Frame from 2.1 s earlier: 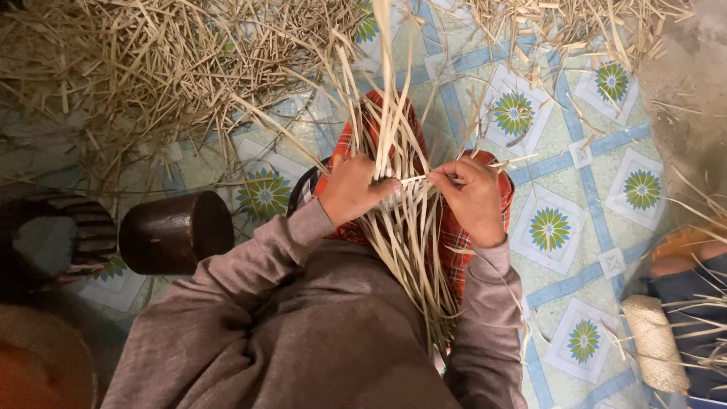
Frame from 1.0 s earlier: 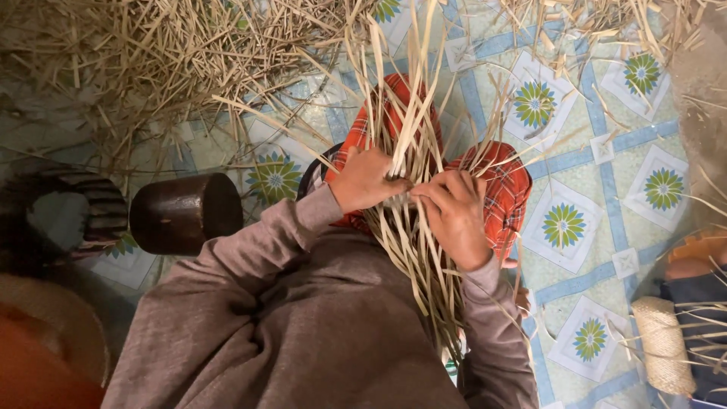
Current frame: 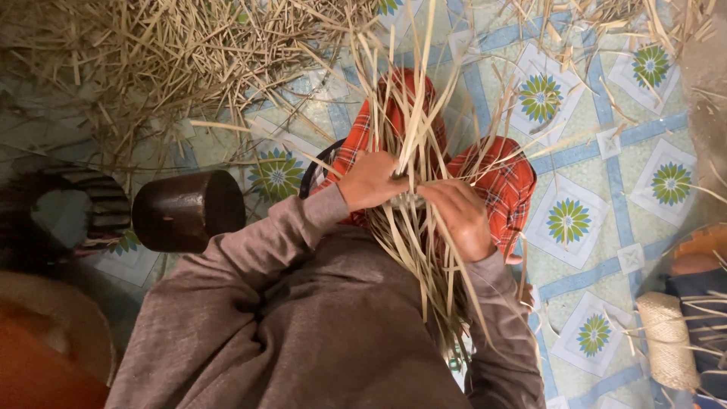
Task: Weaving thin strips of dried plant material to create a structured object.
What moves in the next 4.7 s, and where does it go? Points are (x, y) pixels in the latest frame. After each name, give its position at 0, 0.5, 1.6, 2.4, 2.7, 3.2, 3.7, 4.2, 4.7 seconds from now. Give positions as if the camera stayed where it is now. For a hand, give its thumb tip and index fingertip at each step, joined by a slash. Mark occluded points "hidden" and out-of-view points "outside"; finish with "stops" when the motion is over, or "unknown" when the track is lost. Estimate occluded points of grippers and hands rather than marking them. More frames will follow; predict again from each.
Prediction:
partly woven straw basket with long loose strands: (404, 201) (412, 198) (404, 179) (422, 189) (427, 190) (430, 187) (417, 188) stops
left hand: (411, 178)/(394, 183) (429, 181)/(391, 191) (431, 159)/(414, 134) (432, 170)/(416, 167) (432, 167)/(413, 170) (440, 164)/(401, 166) (426, 165)/(403, 165) (418, 163)/(394, 175) (421, 168)/(399, 178)
right hand: (427, 193)/(419, 190) (421, 177)/(439, 171) (433, 176)/(431, 179) (447, 168)/(444, 166) (461, 156)/(448, 173) (408, 249)/(405, 258) (434, 182)/(434, 174) (431, 171)/(426, 174) (430, 166)/(431, 165)

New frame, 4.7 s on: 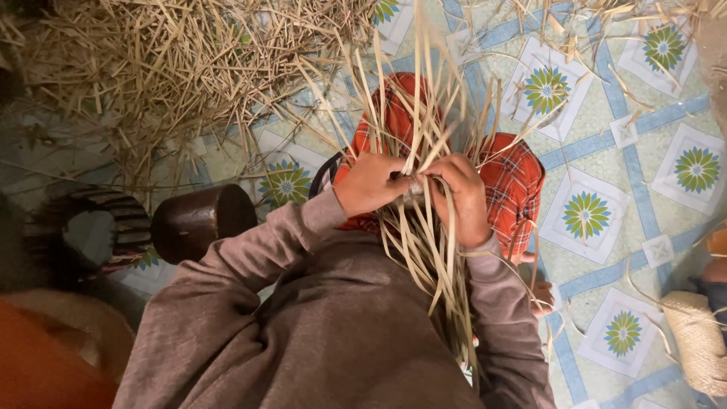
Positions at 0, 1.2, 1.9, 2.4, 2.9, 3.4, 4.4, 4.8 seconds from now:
partly woven straw basket with long loose strands: (416, 195) (416, 196) (424, 195) (430, 189) (425, 185) (421, 186) (406, 191) (406, 194)
left hand: (413, 176)/(392, 188) (415, 170)/(391, 183) (421, 172)/(413, 179) (423, 167)/(407, 169) (415, 158)/(394, 181) (393, 172)/(384, 172) (387, 175)/(390, 179) (390, 176)/(394, 182)
right hand: (423, 173)/(424, 172) (432, 195)/(422, 189) (432, 184)/(433, 174) (465, 192)/(459, 187) (406, 216)/(397, 213) (413, 194)/(410, 184) (399, 182)/(403, 167) (397, 174)/(410, 171)

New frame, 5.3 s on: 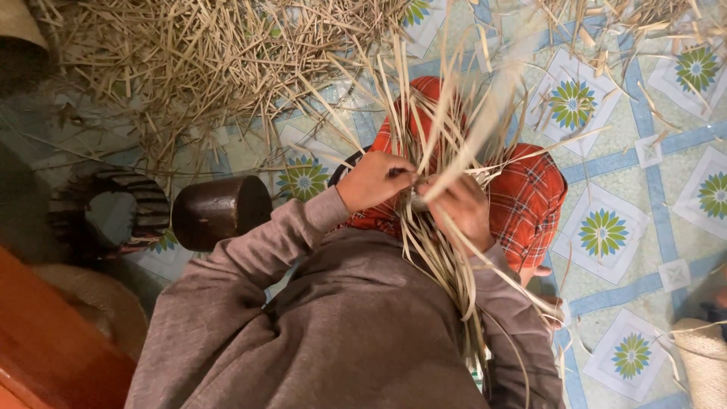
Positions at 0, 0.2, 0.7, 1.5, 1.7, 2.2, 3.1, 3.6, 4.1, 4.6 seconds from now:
partly woven straw basket with long loose strands: (425, 195) (425, 195) (429, 193) (439, 190) stops
left hand: (413, 176)/(417, 179) (415, 173)/(417, 171) (416, 172)/(416, 170) (422, 169)/(407, 179) (424, 161)/(401, 182) (402, 173)/(396, 173) (405, 163)/(407, 173) (409, 165)/(407, 172) (412, 169)/(401, 176) (403, 170)/(394, 177)
right hand: (422, 190)/(421, 188) (429, 192)/(423, 182) (428, 182)/(433, 186) (470, 195)/(478, 180) (403, 214)/(422, 200) (395, 223)/(409, 218) (410, 196)/(413, 198) (420, 224)/(413, 223) (494, 177)/(490, 167) (582, 158)/(584, 167)

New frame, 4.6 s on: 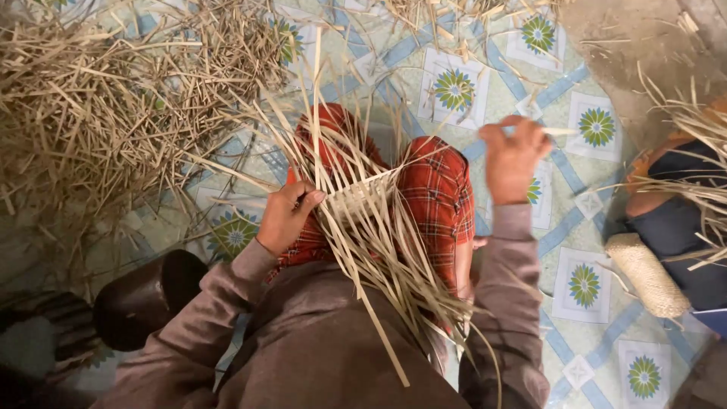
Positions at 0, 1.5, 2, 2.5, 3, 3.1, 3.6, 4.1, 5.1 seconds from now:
partly woven straw basket with long loose strands: (362, 202) (364, 200) (362, 201) (360, 194) (364, 198) (368, 197) (361, 199) (373, 189) (361, 202)
left hand: (321, 192)/(317, 201) (259, 216)/(263, 213) (288, 175)/(278, 181) (319, 194)/(311, 196) (327, 192)/(322, 194) (330, 193)/(323, 195) (330, 189)/(325, 194) (228, 199)/(229, 198) (323, 193)/(323, 194)
right hand: (481, 129)/(485, 137) (386, 178)/(392, 173) (381, 174)/(380, 169) (427, 144)/(433, 146) (476, 130)/(478, 121) (420, 153)/(415, 147) (389, 187)/(395, 171) (403, 179)/(416, 170) (389, 192)/(400, 181)

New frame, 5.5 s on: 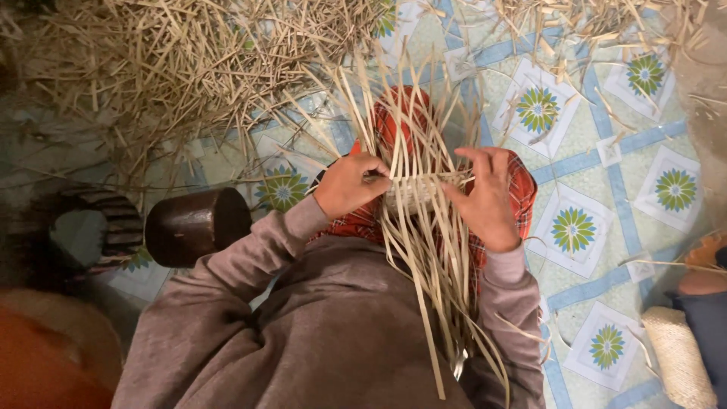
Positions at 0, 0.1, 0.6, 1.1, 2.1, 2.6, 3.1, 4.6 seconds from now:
left hand: (388, 176)/(388, 173) (389, 177)/(389, 172) (396, 180)/(392, 176) (385, 176)/(393, 175) (352, 173)/(356, 167) (300, 123)/(306, 121) (386, 178)/(391, 172) (398, 177)/(392, 173)
right hand: (443, 183)/(458, 148) (442, 191)/(443, 157) (396, 176)/(405, 171) (411, 170)/(409, 167) (418, 165)/(414, 162) (423, 162)/(426, 161) (410, 169)/(411, 162) (430, 273)/(415, 250)

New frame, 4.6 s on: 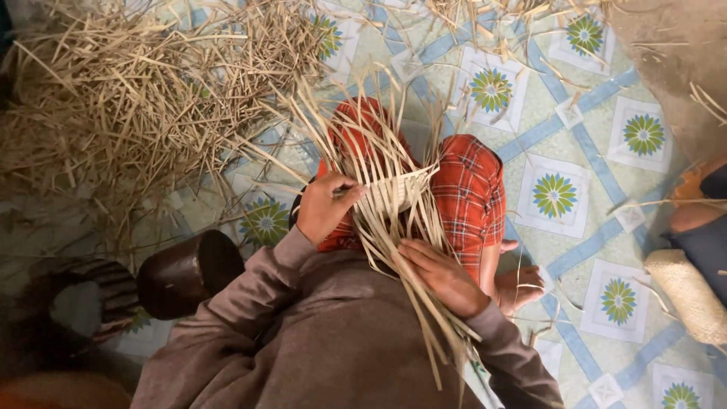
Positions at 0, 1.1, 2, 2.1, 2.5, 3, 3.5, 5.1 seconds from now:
partly woven straw basket with long loose strands: (394, 195) (385, 192) (377, 184) stops
long thin dried leaf strip: hidden (540, 270) (550, 270) (587, 251) (605, 184) (576, 273) (544, 270) (563, 277)
left hand: (360, 185)/(357, 182) (486, 287)/(500, 271) (541, 262)/(536, 264) (555, 220)/(560, 227) (573, 161)/(577, 152) (553, 286)/(554, 290) (511, 271)/(509, 273) (441, 184)/(453, 181)
right hand: (414, 268)/(394, 250) (537, 288)/(544, 281) (558, 272)/(548, 280) (607, 286)/(594, 281) (668, 348)/outside (568, 281)/(563, 249) (557, 273)/(543, 264) (601, 309)/(604, 308)

